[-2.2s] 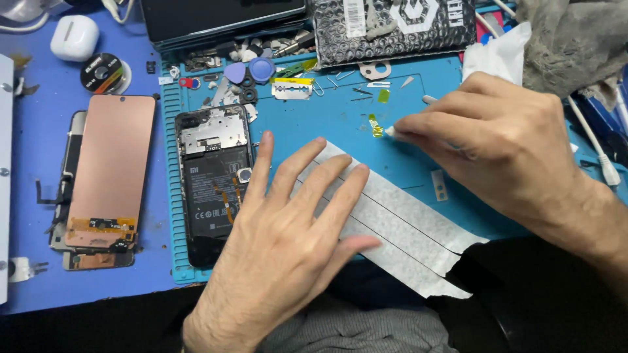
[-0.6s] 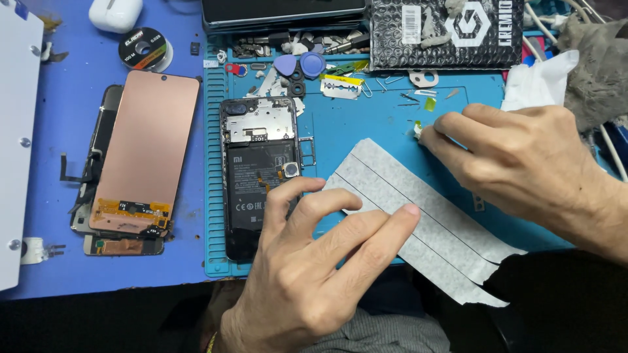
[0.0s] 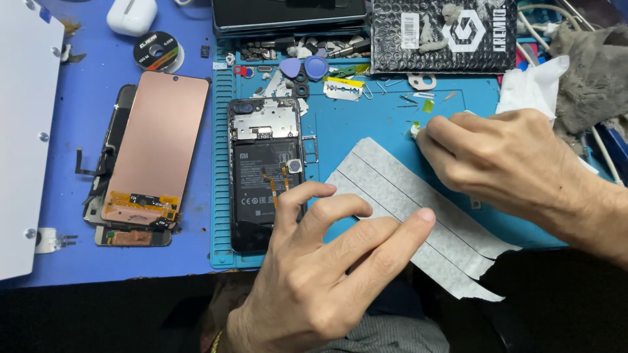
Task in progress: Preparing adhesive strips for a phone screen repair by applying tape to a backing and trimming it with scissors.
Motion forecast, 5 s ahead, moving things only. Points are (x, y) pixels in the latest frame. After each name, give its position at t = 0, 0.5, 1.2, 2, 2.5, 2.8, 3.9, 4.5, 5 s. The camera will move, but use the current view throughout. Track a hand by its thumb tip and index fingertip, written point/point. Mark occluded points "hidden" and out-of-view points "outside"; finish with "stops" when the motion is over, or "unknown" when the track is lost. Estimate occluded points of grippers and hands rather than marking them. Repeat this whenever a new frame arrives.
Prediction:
phone screen covered in white tape strips: (420, 219) (434, 225) stops
small wad of white and yellow tape: (415, 128) (435, 139) (446, 156) (461, 181) (475, 228) (472, 222) (420, 204) (415, 181) (429, 184)
small green tape tab: (428, 105) (428, 105) (428, 105) (428, 105) (428, 105) (428, 105) hidden (462, 108) hidden
left hand: (388, 243)/(426, 215) (411, 193)/(403, 153) (447, 215)/(467, 203) (455, 202)/(461, 194) (468, 235)/(437, 179) (473, 253)/(490, 239) (414, 212)/(419, 197) (409, 191)/(416, 175) (434, 205)/(437, 176)
right hand: (459, 127)/(449, 145) (441, 141)/(441, 154) (453, 206)/(441, 222) (468, 193)/(450, 190) (474, 244)/(463, 234) (484, 232)/(481, 255) (446, 104)/(455, 104) (482, 129)/(467, 100) (453, 195)/(459, 172)

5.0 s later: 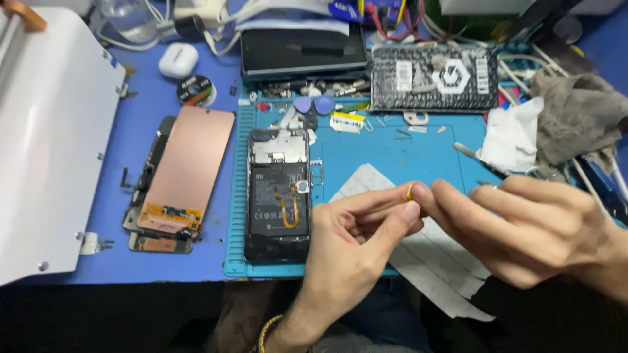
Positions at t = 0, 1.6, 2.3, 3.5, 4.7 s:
phone screen covered in white tape strips: (420, 245) (426, 247) (430, 245) (432, 277) (432, 244)
small silver scissors: (509, 192) (509, 192) (509, 192) (509, 192) (513, 234)
left hand: (414, 211)/(419, 188) (375, 303)/(409, 238) (402, 262)/(476, 216) (443, 233)/(457, 192) (444, 217)/(476, 207)

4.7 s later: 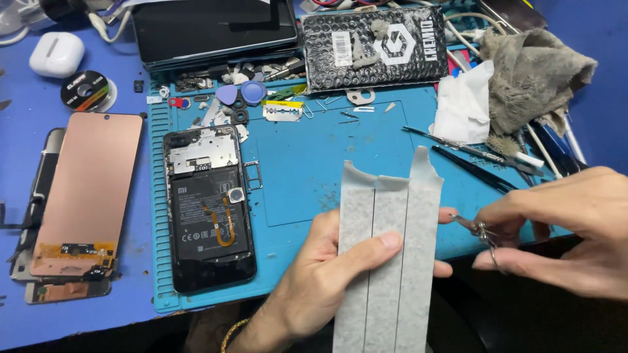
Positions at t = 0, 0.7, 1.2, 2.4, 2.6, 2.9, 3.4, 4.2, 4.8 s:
phone screen covered in white tape strips: (387, 275) (396, 278) (395, 277) (397, 280) (396, 279) (396, 277) (399, 286) (403, 300) (399, 297)
small silver scissors: (481, 232) (475, 226) (468, 225) (472, 228) (477, 228) (479, 225) (492, 234) (506, 255) (501, 246)
left hand: (399, 235)/(438, 208) (412, 244)/(448, 233) (409, 242)/(440, 252) (411, 249)/(444, 258) (409, 248)/(446, 249) (407, 246)/(451, 233) (418, 257)/(461, 246) (425, 273)/(466, 261) (422, 273)/(459, 266)
right hand: (484, 266)/(483, 236) (459, 259)/(471, 213) (449, 260)/(467, 207) (455, 259)/(477, 212) (464, 264)/(467, 222) (472, 267)/(456, 231) (484, 277)/(480, 236) (499, 299)/(504, 249) (499, 286)/(496, 244)

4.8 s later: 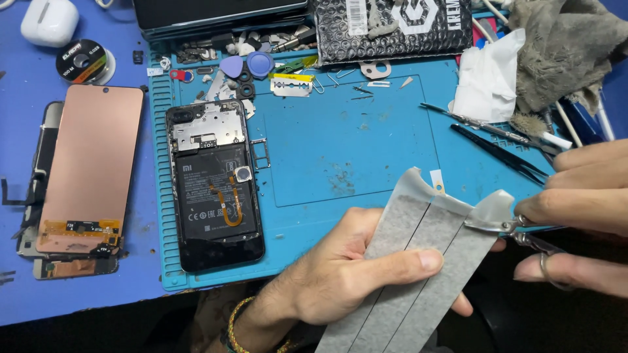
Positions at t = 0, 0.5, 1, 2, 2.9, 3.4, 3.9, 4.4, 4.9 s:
small silver scissors: (518, 232) (509, 230) (512, 216) (502, 224) (520, 229) (500, 222) (503, 212) (488, 211) (490, 210)
left hand: (437, 260)/(474, 254) (437, 258)/(464, 258) (435, 255)/(469, 249) (436, 258)/(460, 259) (439, 261)/(461, 261) (441, 263)/(464, 259) (440, 261)/(459, 263) (441, 261)/(463, 258) (442, 262)/(465, 260)
right hand: (512, 273)/(512, 230) (500, 269)/(503, 236) (506, 255)/(499, 224) (490, 270)/(497, 234) (513, 279)/(521, 239) (497, 265)/(506, 234) (492, 246)/(508, 226) (483, 231)/(501, 208) (475, 250)/(499, 223)

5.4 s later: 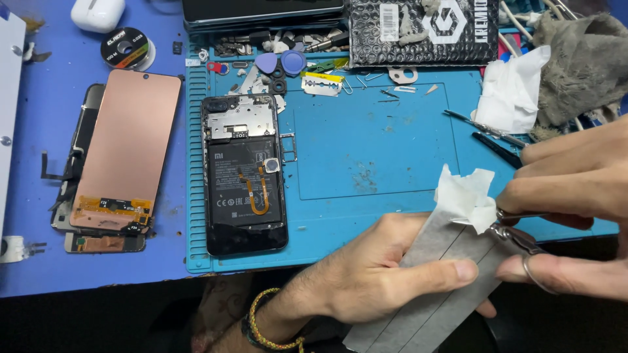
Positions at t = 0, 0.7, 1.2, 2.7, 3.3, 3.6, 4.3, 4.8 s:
phone screen covered in white tape strips: (430, 287) (428, 284) (428, 285) (427, 296) (427, 301) (426, 299) (387, 202) (401, 221)
small silver scissors: (502, 228) (505, 224) (494, 224) (491, 230) (519, 231) (539, 204) (535, 197) (501, 205)
white tape offcut: hidden hidden hidden (461, 192) (484, 200) (509, 173) (530, 168) (474, 224)
left hand: (470, 270)/(497, 254) (465, 267)/(487, 261) (464, 267)/(494, 259) (470, 283)/(487, 279) (477, 294)/(490, 295) (476, 291)/(501, 283) (402, 171)/(322, 88) (503, 254)/(497, 189)
right hand: (491, 263)/(513, 229) (470, 190)/(486, 174) (442, 179)/(453, 172) (504, 253)/(512, 245) (521, 265)/(530, 246) (533, 253)/(549, 228) (529, 239)/(538, 199) (486, 238)/(482, 217)

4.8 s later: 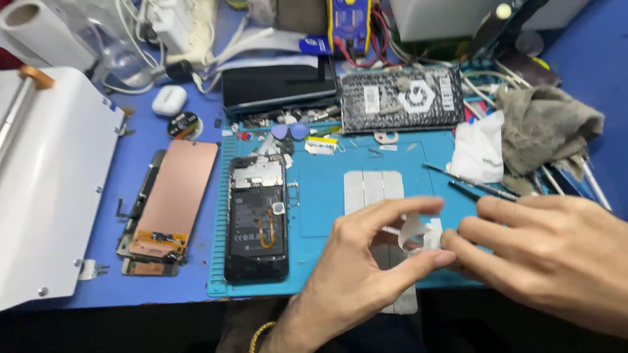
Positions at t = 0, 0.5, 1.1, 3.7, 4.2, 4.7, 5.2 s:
phone screen covered in white tape strips: (379, 238) (379, 238) (379, 238) (373, 233) (410, 280) (469, 281) (456, 245)
small silver scissors: (489, 237) (469, 245) (473, 210) (473, 210) (473, 210) (473, 210) hidden
left hand: (450, 260)/(446, 211) (409, 229)/(410, 221) (409, 253)/(418, 216) (369, 310)/(388, 331) outside outside/(372, 348) (397, 306)/(404, 292)
right hand: (460, 259)/(457, 242) (509, 252)/(452, 202) (434, 240)/(428, 217) outside (466, 339)/(422, 265) (470, 269)/(449, 249) (460, 231)/(446, 238)

